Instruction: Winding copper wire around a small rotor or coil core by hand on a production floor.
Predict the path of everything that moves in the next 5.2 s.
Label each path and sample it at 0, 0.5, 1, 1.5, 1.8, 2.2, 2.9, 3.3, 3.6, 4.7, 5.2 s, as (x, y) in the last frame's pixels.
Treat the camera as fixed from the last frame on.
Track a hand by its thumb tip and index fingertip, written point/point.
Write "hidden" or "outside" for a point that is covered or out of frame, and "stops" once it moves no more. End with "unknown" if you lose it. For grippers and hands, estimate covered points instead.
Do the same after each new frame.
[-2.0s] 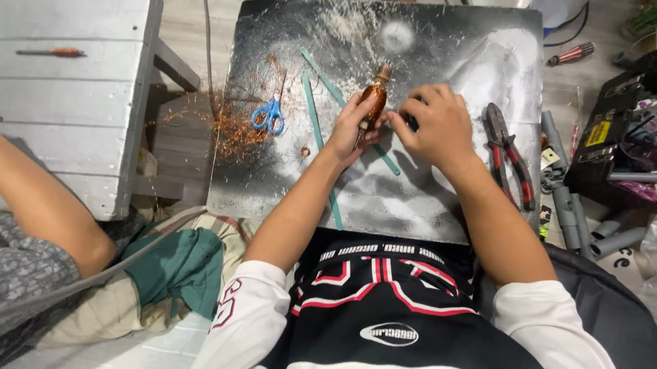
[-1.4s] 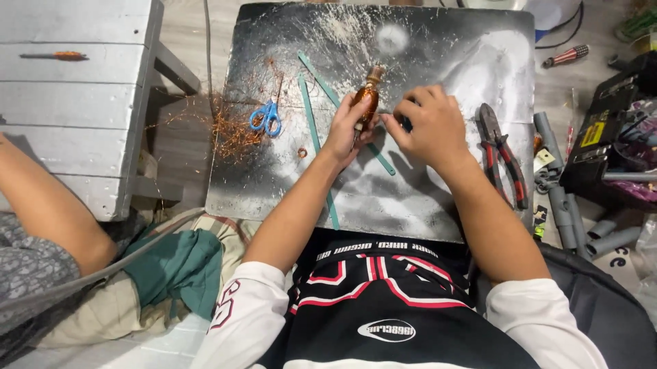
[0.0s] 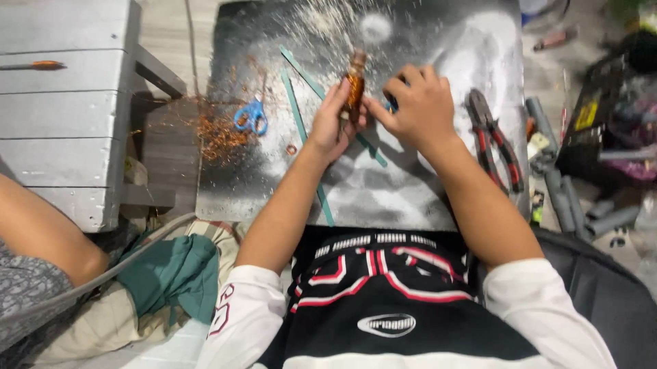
copper-wound rotor: (354, 92) (351, 92) (357, 87) (359, 89) (363, 90) (368, 88) (370, 96) (366, 89) (364, 87) (352, 89) (352, 86)
left hand: (347, 82)/(356, 86) (355, 83)/(356, 87) (362, 87)/(357, 80) (366, 91)/(360, 94) (367, 89)/(367, 94) (363, 87)/(371, 90) (367, 90)/(378, 101) (357, 83)/(372, 92) (352, 79)/(367, 85) (361, 85)/(364, 95) (359, 85)/(361, 95)

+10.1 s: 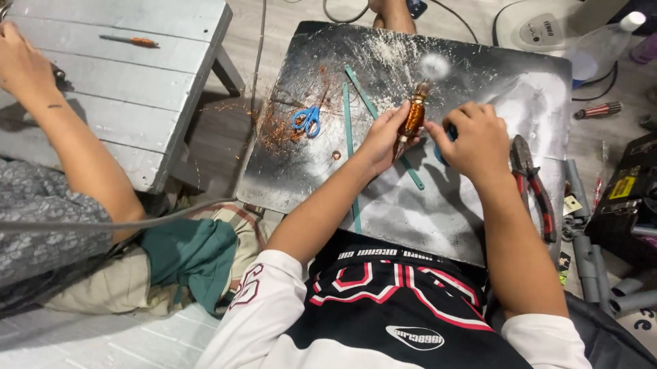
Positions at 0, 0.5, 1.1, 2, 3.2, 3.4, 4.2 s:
copper-wound rotor: (413, 117) (413, 117) (421, 122) (410, 113) (415, 123) (419, 117) (425, 123)
left hand: (411, 104)/(410, 118) (425, 119)/(417, 118) (423, 110)/(420, 119) (415, 107)/(413, 110) (422, 111)/(413, 121) (425, 109)/(418, 118) (423, 113)/(425, 123)

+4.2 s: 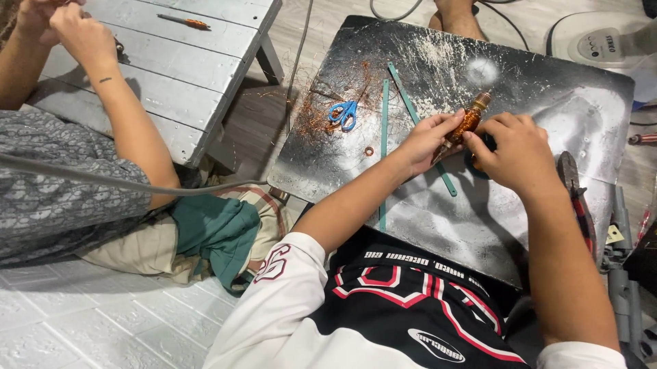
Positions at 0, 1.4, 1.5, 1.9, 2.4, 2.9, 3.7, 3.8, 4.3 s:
copper-wound rotor: (464, 126) (448, 125) (444, 123) (446, 120) (449, 119) stops
blue wire spool: (483, 154) (495, 169) stops
left hand: (463, 115)/(463, 126) (461, 115)/(458, 124) (460, 115)/(456, 121) (458, 115)/(456, 118) (448, 100)/(461, 117) (455, 105)/(467, 125) (458, 110)/(462, 120) (457, 108)/(466, 124) (461, 117)/(462, 118)
right hand: (467, 136)/(475, 134) (463, 141)/(495, 146) (456, 143)/(477, 146) (474, 139)/(496, 157) (468, 144)/(477, 147) stops

